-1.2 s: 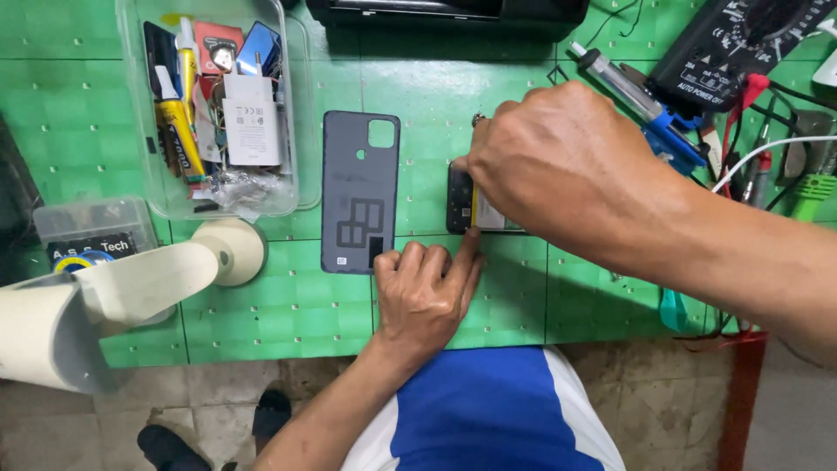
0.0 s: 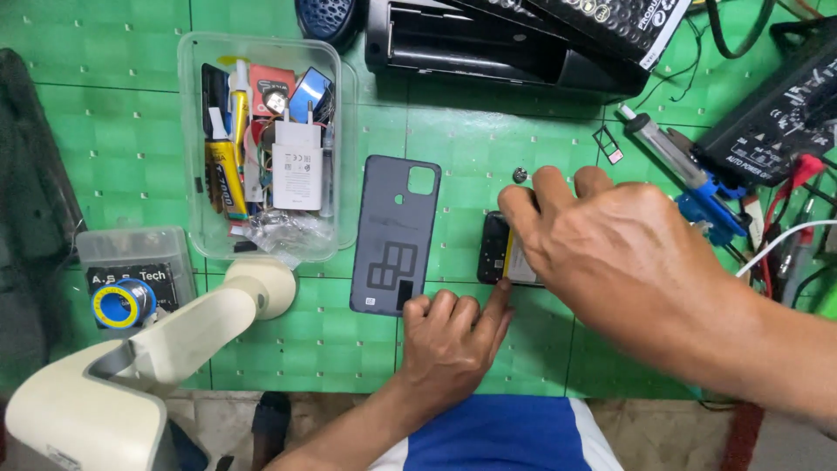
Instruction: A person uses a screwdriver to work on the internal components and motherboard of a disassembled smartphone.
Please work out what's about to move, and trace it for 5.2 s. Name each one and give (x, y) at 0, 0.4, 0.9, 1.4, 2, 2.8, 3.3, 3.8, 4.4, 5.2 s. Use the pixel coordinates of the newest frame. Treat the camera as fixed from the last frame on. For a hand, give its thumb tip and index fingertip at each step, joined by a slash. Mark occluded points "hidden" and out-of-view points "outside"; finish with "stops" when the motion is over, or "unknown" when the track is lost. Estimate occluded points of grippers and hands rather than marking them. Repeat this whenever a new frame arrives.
blue-handled precision screwdriver: hidden (514, 219) (528, 218) (532, 218) (594, 209) (661, 216) (601, 258) (534, 249) (521, 247) (506, 245)
left hand: (512, 307)/(508, 281) (511, 305)/(508, 280) (513, 305)/(508, 280) (513, 305)/(508, 282) (525, 224)/(511, 203) (530, 165)/(532, 156) (505, 302)/(472, 275) (505, 300)/(479, 272) (494, 292)/(478, 269) (489, 279)/(475, 264)
right hand: (576, 207)/(558, 231) (584, 209)/(579, 248) (526, 227)/(581, 237) (601, 215)/(577, 223) (593, 217)/(627, 204) (642, 227)/(686, 211) (606, 273)/(627, 250) (548, 256)/(583, 267) (538, 250)/(573, 263) (574, 257)/(571, 286)

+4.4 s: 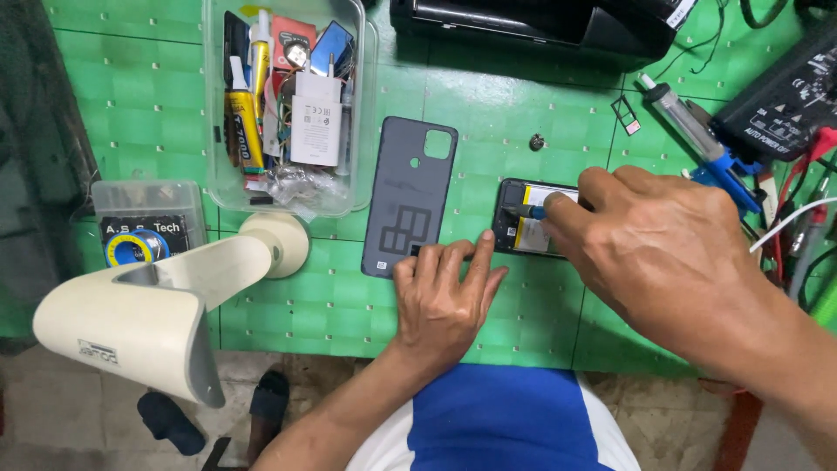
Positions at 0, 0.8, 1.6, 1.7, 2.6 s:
left hand: (505, 262)/(491, 236) (502, 246)/(488, 231) stops
right hand: (553, 215)/(587, 228) (588, 224)/(584, 251) (571, 208)/(570, 242) (560, 195)/(554, 226) (582, 199)/(573, 233)

